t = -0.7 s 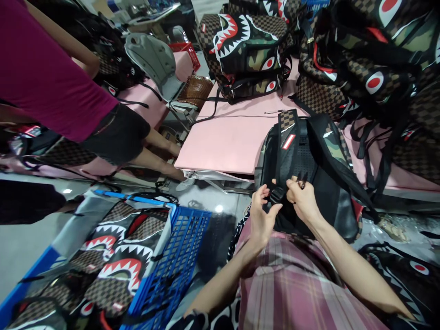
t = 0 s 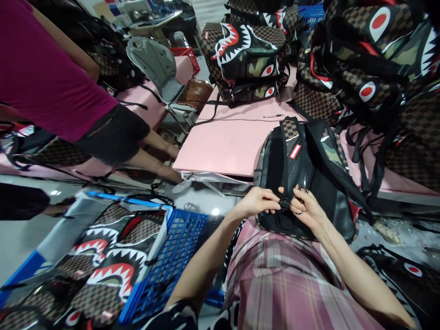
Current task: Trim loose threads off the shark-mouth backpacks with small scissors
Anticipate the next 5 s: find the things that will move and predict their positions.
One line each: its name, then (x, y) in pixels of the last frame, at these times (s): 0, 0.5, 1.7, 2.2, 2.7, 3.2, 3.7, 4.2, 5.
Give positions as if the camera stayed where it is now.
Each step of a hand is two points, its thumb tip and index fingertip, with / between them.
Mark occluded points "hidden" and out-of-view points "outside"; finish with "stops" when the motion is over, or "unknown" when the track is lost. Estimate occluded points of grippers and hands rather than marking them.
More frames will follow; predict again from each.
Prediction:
small black thread scissors: (303, 191) (307, 193) (284, 196) (302, 197) (273, 188) (270, 161) (278, 177) (265, 183) (268, 184)
left hand: (282, 207)/(283, 206) (283, 204)/(284, 207) (274, 208)/(273, 212) (207, 217)/(202, 204) (253, 198)/(247, 187) (254, 181)/(262, 189) (252, 178)/(260, 189) (253, 184)/(259, 193) (256, 181)/(263, 191)
right hand: (293, 190)/(296, 192) (297, 193)/(302, 199) (289, 206)/(290, 211) (293, 202)/(293, 196) (263, 192)/(261, 191) (259, 163)/(264, 172) (270, 181)/(272, 170) (267, 184)/(266, 181) (270, 184)/(269, 181)

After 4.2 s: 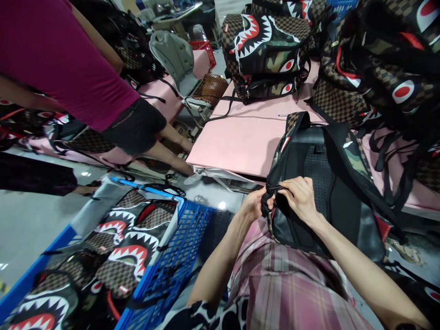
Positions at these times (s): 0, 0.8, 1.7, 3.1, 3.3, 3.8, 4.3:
checkered camo backpack with black back panel: (323, 185) (322, 187) (323, 188) (326, 192) (330, 196) (330, 193) (325, 192)
small black thread scissors: (278, 188) (282, 190) (280, 202) (290, 209) (384, 214) outside outside
left hand: (265, 187)/(271, 198) (269, 185)/(276, 196) (264, 188)/(274, 193) (278, 203)/(278, 198) (285, 213)/(283, 207) (324, 197)/(326, 191) (421, 192)/(405, 208)
right hand: (280, 189)/(279, 186) (284, 191)/(283, 187) (283, 205)/(282, 200) (284, 205)/(282, 208) (371, 206)/(362, 204) outside/(433, 194) (418, 173)/(416, 182)

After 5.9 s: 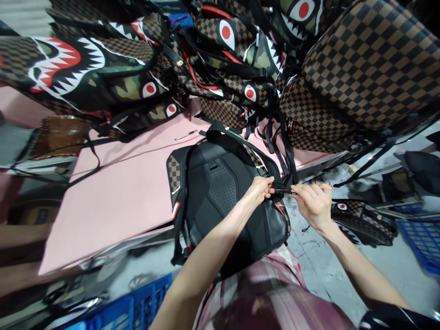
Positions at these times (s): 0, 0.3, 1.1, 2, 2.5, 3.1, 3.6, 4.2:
small black thread scissors: (285, 191) (287, 192) (289, 184) (298, 187) (292, 189) (302, 185) (299, 182) (306, 188)
right hand: (294, 193)/(292, 188) (291, 192)/(289, 188) (280, 187)/(290, 194) (290, 188)/(293, 184) (296, 193)/(296, 189) (291, 184)/(291, 190) (291, 181)/(290, 186) (295, 189)/(290, 186)

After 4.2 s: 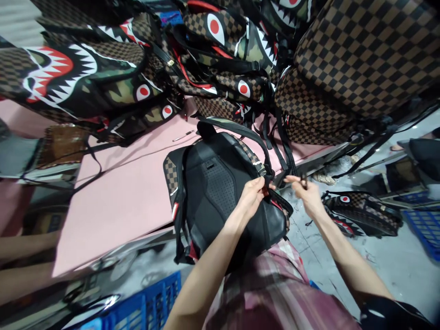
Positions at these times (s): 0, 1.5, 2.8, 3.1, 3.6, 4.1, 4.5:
checkered camo backpack with black back panel: (224, 200) (226, 214) (226, 199) (225, 204) (233, 196) (233, 195) (235, 189)
small black thread scissors: (304, 182) (354, 217) (295, 191) (293, 194) (297, 237) (310, 214) (290, 205)
left hand: (267, 177)/(271, 183) (330, 232)/(324, 232) (233, 229)/(237, 224) (199, 265)/(204, 248) (227, 263)/(227, 240) (203, 262)/(212, 252) (209, 223)/(208, 219)
right hand: (292, 184)/(287, 182) (338, 220)/(334, 227) (283, 194)/(288, 201) (284, 191)/(288, 199) (286, 238)/(285, 242) (297, 211)/(295, 205) (281, 206)/(288, 195)

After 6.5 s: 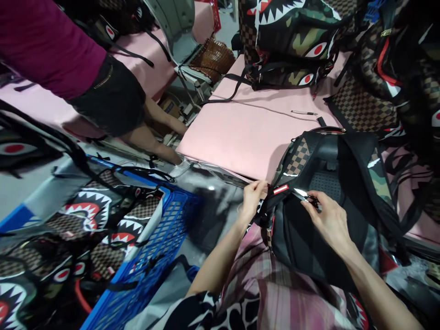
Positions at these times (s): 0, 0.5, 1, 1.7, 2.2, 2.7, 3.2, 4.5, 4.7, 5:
checkered camo backpack with black back panel: (326, 205) (327, 204) (327, 206) (330, 207) (335, 209) (334, 212) (341, 215) (351, 216) (349, 217) (345, 215)
small black thread scissors: (306, 196) (300, 197) (279, 190) (310, 197) (311, 196) (432, 218) (430, 241) (419, 235) (420, 236) (389, 224)
left hand: (267, 182)/(267, 184) (270, 185)/(270, 191) (266, 187)/(264, 193) (265, 185)/(265, 181) (294, 204)/(289, 194) (292, 205)/(286, 196) (298, 209)/(288, 200) (390, 230)/(380, 235) (377, 227)/(371, 233) (357, 220)/(350, 219)
right hand: (305, 201)/(307, 195) (301, 197)/(300, 194) (282, 193)/(281, 193) (299, 197)/(301, 190) (310, 195)/(304, 189) (403, 212)/(392, 205) (409, 238)/(396, 232) (404, 241)/(395, 245) (402, 236)/(393, 240) (372, 222)/(374, 225)

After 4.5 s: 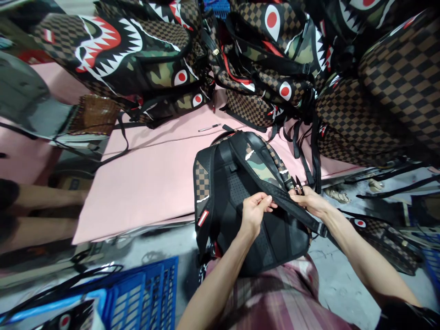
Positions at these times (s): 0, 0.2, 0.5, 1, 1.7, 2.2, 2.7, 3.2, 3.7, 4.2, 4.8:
small black thread scissors: (298, 185) (296, 186) (277, 190) (277, 193) (277, 192) (279, 194) (280, 193) (287, 194) (294, 203) (288, 204) (285, 202)
left hand: (274, 197)/(272, 204) (270, 199)/(270, 206) (260, 200)/(259, 202) (262, 205)/(263, 207) (259, 205)/(260, 206) (257, 196)/(259, 208) (262, 203)/(258, 210) (262, 210)/(258, 210) (264, 206)/(258, 211) (268, 208)/(265, 217) (262, 200)/(260, 206)
right hand: (289, 197)/(293, 201) (284, 195)/(289, 199) (265, 197)/(271, 197) (265, 201)/(275, 201) (266, 202)/(276, 200) (267, 199)/(275, 202) (267, 199)/(277, 201) (274, 204)/(285, 206) (281, 214)/(292, 215) (277, 210)/(278, 197) (276, 209)/(276, 193)

